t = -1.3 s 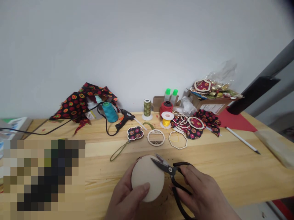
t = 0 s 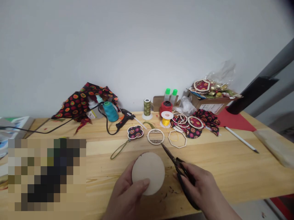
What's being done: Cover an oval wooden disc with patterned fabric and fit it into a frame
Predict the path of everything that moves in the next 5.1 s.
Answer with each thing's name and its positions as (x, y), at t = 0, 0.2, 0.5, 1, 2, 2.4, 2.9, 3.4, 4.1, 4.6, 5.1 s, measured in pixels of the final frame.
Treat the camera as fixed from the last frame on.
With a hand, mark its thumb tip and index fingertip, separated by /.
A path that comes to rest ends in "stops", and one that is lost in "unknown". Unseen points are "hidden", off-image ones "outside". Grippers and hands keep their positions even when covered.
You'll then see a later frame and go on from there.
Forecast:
round wooden disc backed with patterned fabric: (148, 174) (147, 172) (148, 171) (146, 171) (147, 172) (146, 168) (146, 170) stops
black-handled scissors: (181, 172) (181, 174) (178, 177) (175, 175) (176, 172) (182, 172) (177, 177) (177, 174) (178, 177) (175, 178) (172, 178)
left hand: (148, 176)/(146, 155) (148, 174)/(145, 155) (149, 174)/(145, 153) (148, 171)/(145, 153) (150, 174)/(145, 154) (147, 170)/(143, 152) (148, 171)/(145, 152) (149, 173)/(145, 153) (150, 175)/(146, 154) (149, 173)/(143, 155) (150, 172)/(142, 153)
right hand: (181, 174)/(179, 175) (179, 181)/(180, 174) (181, 185)/(179, 170) (180, 181)/(177, 170) (183, 179)/(180, 168) (181, 176)/(181, 172) (182, 182)/(180, 171) (182, 178)/(180, 170) (183, 182)/(180, 172) (180, 186)/(179, 173) (175, 180)/(173, 175)

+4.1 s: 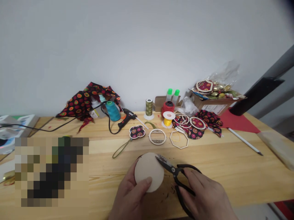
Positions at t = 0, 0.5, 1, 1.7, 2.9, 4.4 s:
round wooden disc backed with patterned fabric: (149, 172) (149, 172) (149, 170) (146, 168) (168, 185) (161, 185)
black-handled scissors: (179, 177) (177, 178) (173, 178) (201, 168) (225, 162) (225, 162)
left hand: (151, 174)/(147, 154) (151, 173)/(145, 154) (151, 171)/(144, 153) (147, 170)/(142, 152) (165, 182)/(165, 181) (164, 187)/(158, 166)
right hand: (184, 182)/(182, 172) (182, 187)/(180, 173) (176, 180)/(175, 175) (204, 173)/(203, 165) (178, 163)/(183, 177) (176, 173)/(173, 181)

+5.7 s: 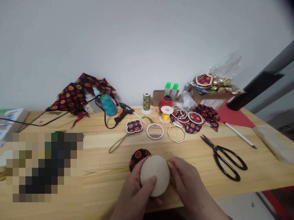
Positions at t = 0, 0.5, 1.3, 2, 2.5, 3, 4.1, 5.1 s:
round wooden disc backed with patterned fabric: (155, 175) (154, 175) (144, 161) (157, 173) (162, 172) (160, 178) (146, 169) (149, 172)
black-handled scissors: (221, 155) (221, 155) (221, 155) (221, 155) (221, 155) (221, 155) (221, 156) (181, 174)
left hand: (159, 173)/(153, 159) (157, 174)/(152, 158) (146, 159)/(142, 149) (156, 169)/(159, 167) (149, 162)/(154, 169) (149, 163)/(153, 168) (149, 162)/(151, 155) (151, 164)/(155, 158)
right hand: (170, 162)/(169, 175) (170, 166)/(166, 172) (142, 214)/(155, 219) (168, 168)/(167, 171) (171, 167)/(175, 175) (170, 170)/(171, 177) (227, 160)/(226, 156) (187, 179)/(184, 168)

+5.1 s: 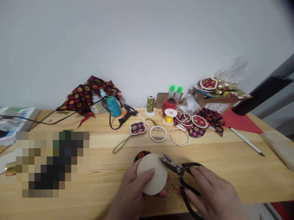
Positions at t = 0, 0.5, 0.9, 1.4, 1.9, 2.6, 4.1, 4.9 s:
round wooden disc backed with patterned fabric: (152, 174) (152, 174) (152, 176) (152, 176) (152, 176) (152, 175) (155, 179) (156, 181)
black-handled scissors: (185, 177) (186, 179) (188, 179) (189, 182) (190, 179) (188, 181) (189, 181) (191, 182)
left hand: (155, 166)/(159, 161) (155, 166)/(158, 161) (157, 167)/(159, 164) (157, 169)/(157, 162) (157, 169)/(158, 161) (156, 168)/(156, 161) (158, 172)/(160, 163) (161, 174)/(162, 165)
right hand: (191, 184)/(188, 172) (191, 187)/(190, 174) (191, 185)/(189, 175) (192, 188)/(189, 180) (185, 184)/(188, 178) (188, 183)/(188, 183) (192, 184)/(191, 176) (196, 183)/(192, 177)

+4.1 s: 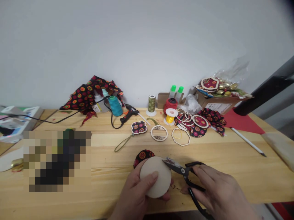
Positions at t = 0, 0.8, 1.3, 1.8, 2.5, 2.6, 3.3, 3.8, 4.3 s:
round wooden disc backed with patterned fabric: (156, 177) (157, 179) (158, 178) (159, 181) (159, 183) (159, 183) (160, 183) (160, 185) (160, 186)
black-handled scissors: (190, 178) (192, 178) (196, 176) (192, 179) (193, 180) (193, 180) (194, 182) (192, 181) (191, 180)
left hand: (159, 170)/(161, 162) (162, 172)/(163, 163) (163, 174)/(165, 166) (164, 174)/(165, 165) (163, 176)/(163, 165) (164, 176)/(163, 166) (164, 178)/(163, 166) (166, 178)/(166, 167) (164, 179)/(165, 168)
right hand: (193, 182)/(191, 175) (197, 181)/(192, 176) (190, 184)/(200, 189) (193, 184)/(193, 177) (195, 187)/(196, 181) (195, 188)/(197, 182) (190, 190)/(202, 193) (195, 187)/(195, 183) (192, 185)/(194, 182)

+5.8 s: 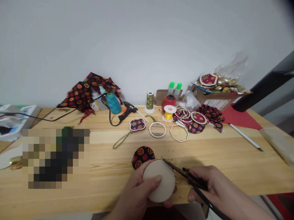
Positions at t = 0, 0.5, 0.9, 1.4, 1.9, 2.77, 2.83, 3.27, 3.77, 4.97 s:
round wooden disc backed with patterned fabric: (159, 181) (159, 181) (159, 181) (159, 181) (159, 181) (150, 169) (146, 167) (141, 162) (151, 167) (155, 167)
black-handled scissors: (192, 180) (189, 175) (188, 174) (188, 173) (189, 173) (191, 168) (190, 171) (205, 172) hidden (212, 159)
left hand: (164, 175)/(165, 165) (162, 175)/(164, 165) (163, 176)/(165, 165) (162, 175)/(163, 164) (163, 176)/(163, 165) (152, 165)/(154, 158) (149, 162)/(151, 154) (141, 161)/(145, 149) (150, 165)/(151, 152) (155, 165)/(157, 155)
right hand: (189, 192)/(195, 194) (192, 183)/(193, 179) (194, 174)/(191, 173) (196, 176)/(192, 174) (190, 176)/(192, 174) (192, 172)/(197, 171) (194, 178)/(198, 178) (209, 176)/(205, 169) unknown

